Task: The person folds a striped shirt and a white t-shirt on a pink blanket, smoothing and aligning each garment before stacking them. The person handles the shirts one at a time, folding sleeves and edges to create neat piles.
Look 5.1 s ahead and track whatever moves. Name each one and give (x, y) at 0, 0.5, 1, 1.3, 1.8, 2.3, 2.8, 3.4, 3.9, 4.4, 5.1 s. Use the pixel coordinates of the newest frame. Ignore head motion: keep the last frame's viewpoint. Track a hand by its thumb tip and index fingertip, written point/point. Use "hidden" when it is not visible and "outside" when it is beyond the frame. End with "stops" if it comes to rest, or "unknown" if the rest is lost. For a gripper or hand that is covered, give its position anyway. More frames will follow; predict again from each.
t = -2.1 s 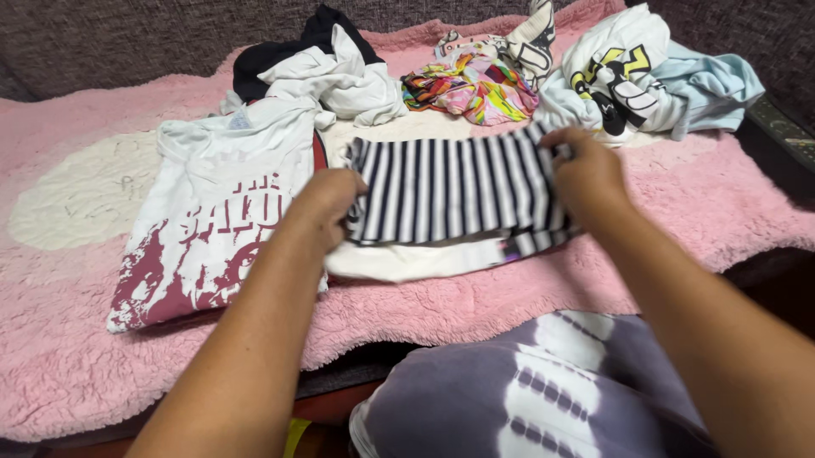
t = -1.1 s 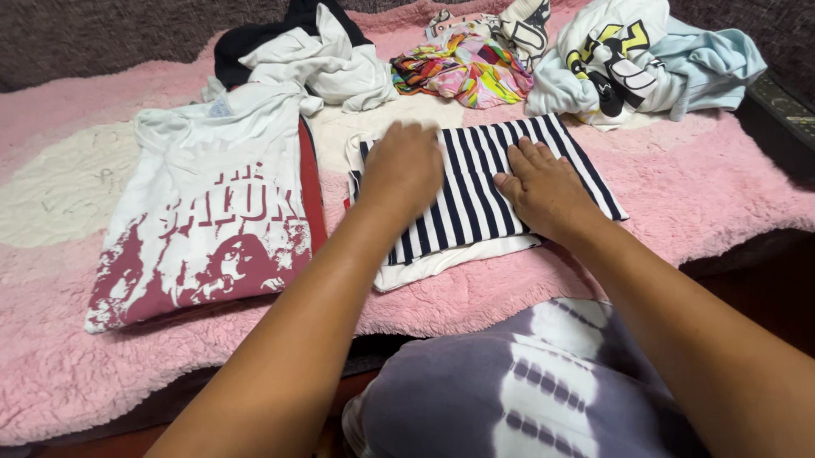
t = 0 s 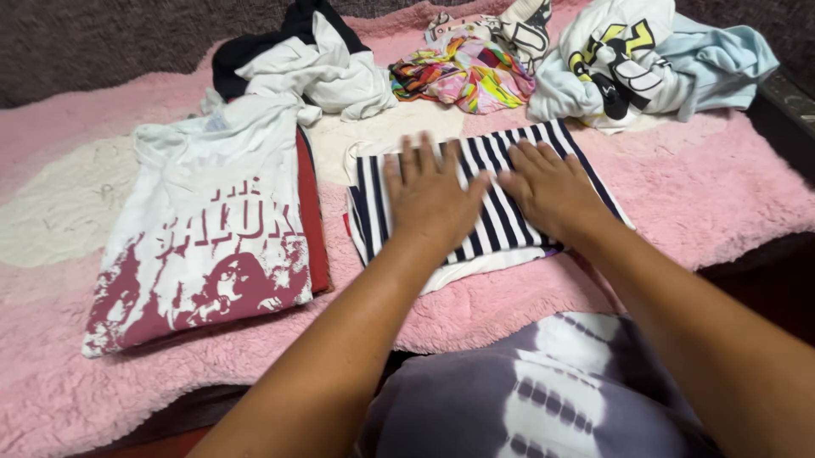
navy and white striped shirt: (481, 201) (481, 205) (498, 173) (500, 159) (472, 183) (468, 219) (264, 174) (138, 229) (173, 231) (182, 217) (193, 225)
left hand: (484, 178)/(444, 143) (473, 195)/(433, 161) (388, 120)/(415, 161) (390, 108)/(460, 153) (417, 104)/(444, 109) (415, 127)/(445, 131) (232, 24)/(279, 30) (134, 162)/(164, 171) (144, 151)/(142, 143) (123, 118)/(115, 109) (320, 139)/(297, 127)
right hand: (511, 174)/(521, 146) (562, 175)/(600, 183) (573, 84)/(571, 80) (546, 86)/(547, 78) (522, 236)/(505, 228) (500, 223)/(516, 224) (357, 156)/(352, 158) (245, 217)/(241, 206) (266, 241)/(289, 198) (214, 248)/(220, 197) (243, 239)/(256, 190)

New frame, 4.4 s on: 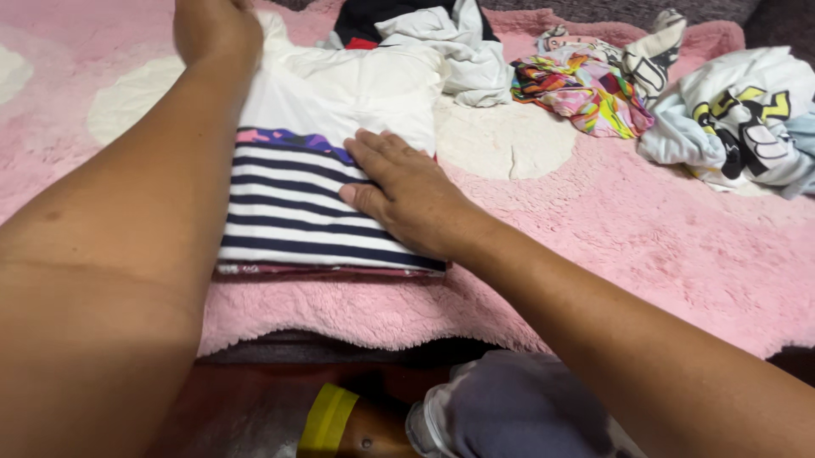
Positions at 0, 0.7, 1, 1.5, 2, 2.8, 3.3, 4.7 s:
navy and white striped shirt: (329, 153) (359, 169) (364, 168) (330, 151) stops
left hand: (250, 32)/(245, 20) (445, 110)/(422, 91) (435, 83)/(427, 80) (432, 64)/(403, 20) (384, 125)/(356, 78) (368, 177)/(319, 120) (321, 112)/(280, 87) (642, 153)/(650, 119)
right hand: (347, 193)/(354, 142) (383, 192)/(396, 145) (391, 200)/(425, 154) (386, 203)/(419, 157) (383, 203)/(417, 153) (385, 129)/(371, 120) (352, 160)/(359, 127) (651, 152)/(665, 134)

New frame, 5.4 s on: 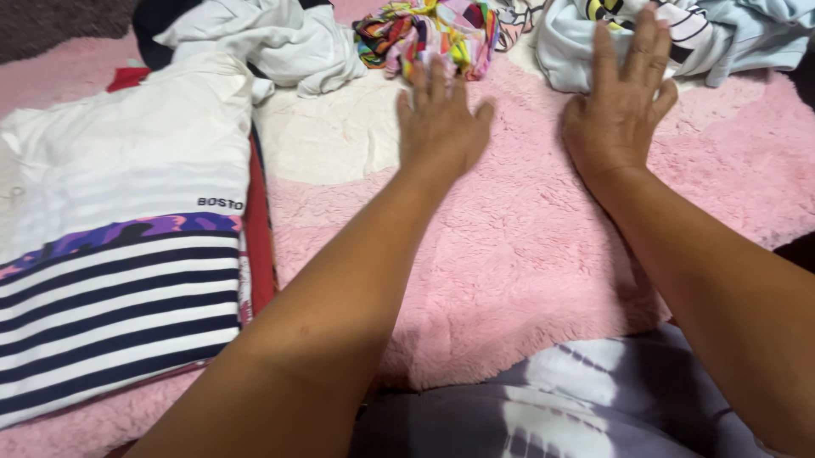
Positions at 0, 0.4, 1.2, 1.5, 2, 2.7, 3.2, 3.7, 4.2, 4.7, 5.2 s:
white cartoon print t-shirt: (656, 28) (636, 21) (614, 19) (495, 83) (499, 117) (512, 140) (500, 154) (472, 142) (448, 171) (464, 178) (484, 187)
left hand: (491, 101)/(462, 72) (504, 130)/(479, 99) (504, 111)/(482, 73) (442, 77)/(459, 70) (474, 164)/(497, 149) (499, 196)/(487, 122) (450, 164)/(444, 131) (396, 100)/(396, 86) (444, 142)/(417, 125) (450, 74)/(462, 67) (500, 137)/(503, 122)
right hand: (593, 103)/(601, 36) (615, 100)/(605, 75) (592, 59)/(613, 43) (503, 198)/(505, 176) (562, 159)/(566, 137) (523, 187)/(532, 186) (533, 197)/(546, 182) (513, 129)/(509, 146) (475, 171)/(478, 173) (521, 101)/(519, 116) (516, 127)/(516, 143)

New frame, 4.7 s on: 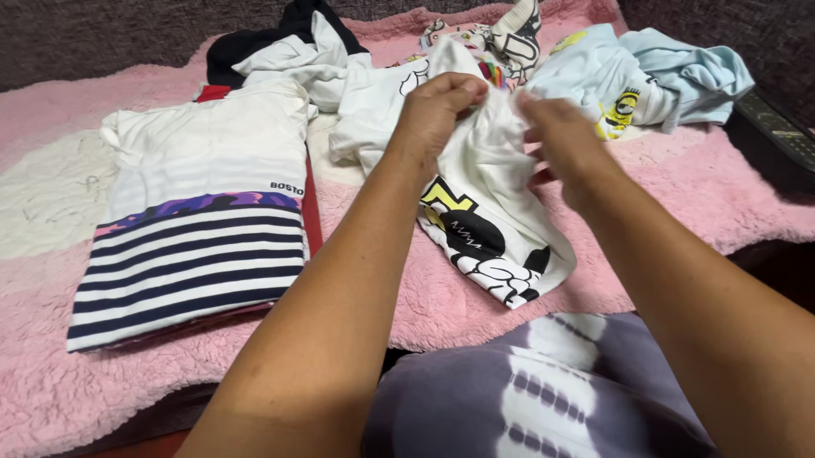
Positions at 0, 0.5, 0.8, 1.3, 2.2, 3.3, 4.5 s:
white cartoon print t-shirt: (478, 176) (494, 183) (492, 173) (490, 177) (471, 149) (530, 188) (581, 198)
left hand: (474, 88)/(483, 84) (511, 137)/(512, 129) (476, 105)/(478, 116) (464, 151)/(442, 140) (521, 174)/(511, 188) (440, 155)/(429, 175) (564, 172)/(548, 154)
right hand: (527, 111)/(525, 123) (524, 129)/(522, 143) (584, 112)/(575, 116) (531, 152)/(559, 159) (553, 94)/(548, 98) (624, 112)/(593, 118) (664, 121)/(667, 105)

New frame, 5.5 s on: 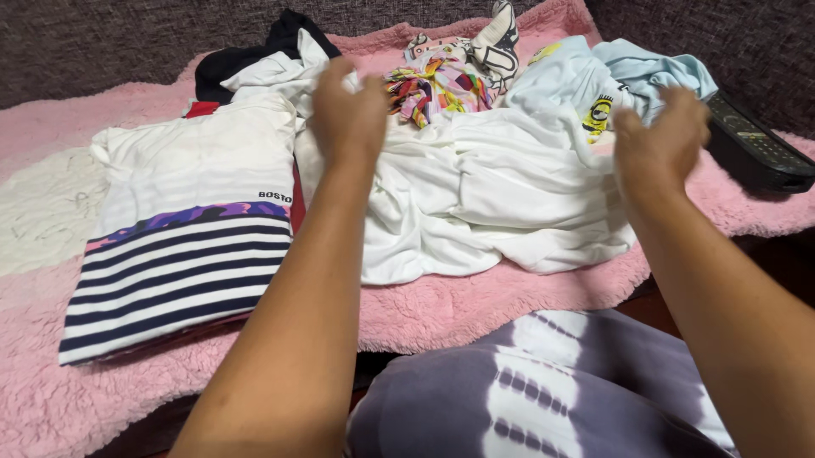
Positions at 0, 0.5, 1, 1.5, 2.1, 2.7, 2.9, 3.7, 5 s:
white cartoon print t-shirt: (481, 193) (480, 207) (478, 174) (478, 190) (482, 154) (509, 128) (508, 155) (524, 176) (518, 171)
left hand: (372, 84)/(349, 69) (460, 180)/(418, 166) (341, 114)/(317, 100) (358, 136)/(354, 129) (483, 183)/(457, 138) (477, 149)/(501, 136) (462, 195)/(474, 195) (467, 161)/(459, 187) (513, 260)/(525, 211)
right hand: (617, 120)/(666, 95) (515, 208)/(535, 202) (628, 147)/(667, 140) (559, 165)/(581, 175) (585, 170)/(648, 151) (720, 140)/(732, 140) (677, 166)/(716, 175) (737, 142)/(731, 144) (650, 209)/(680, 181)

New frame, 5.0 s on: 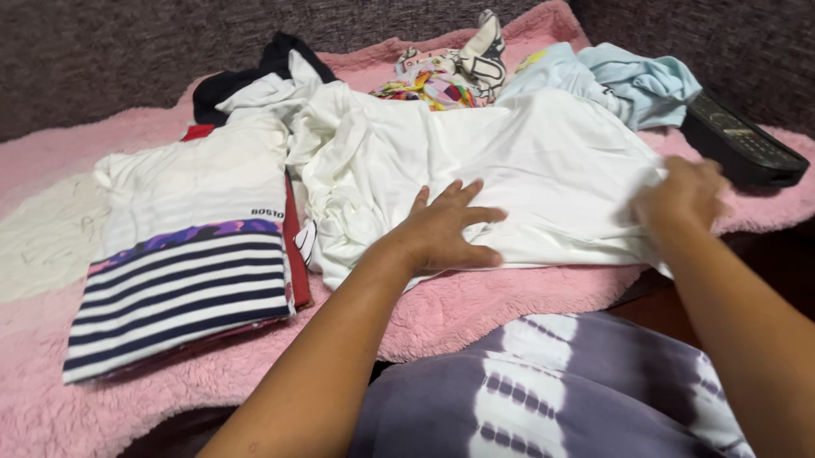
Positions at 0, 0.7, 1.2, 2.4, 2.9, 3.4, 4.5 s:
white cartoon print t-shirt: (497, 178) (501, 173) (492, 156) (486, 167) (485, 165) (498, 177) (476, 173)
left hand: (494, 265)/(505, 217) (449, 234)/(448, 212) (451, 200)/(443, 189) (360, 183)/(322, 191) (258, 118)/(262, 108) (376, 202)/(391, 208) (256, 128)/(263, 110)
right hand: (629, 208)/(657, 179) (577, 211)/(561, 213) (469, 194)/(462, 192) (498, 194)/(500, 202) (542, 189)/(561, 182) (383, 240)/(371, 184) (432, 211)/(433, 228)

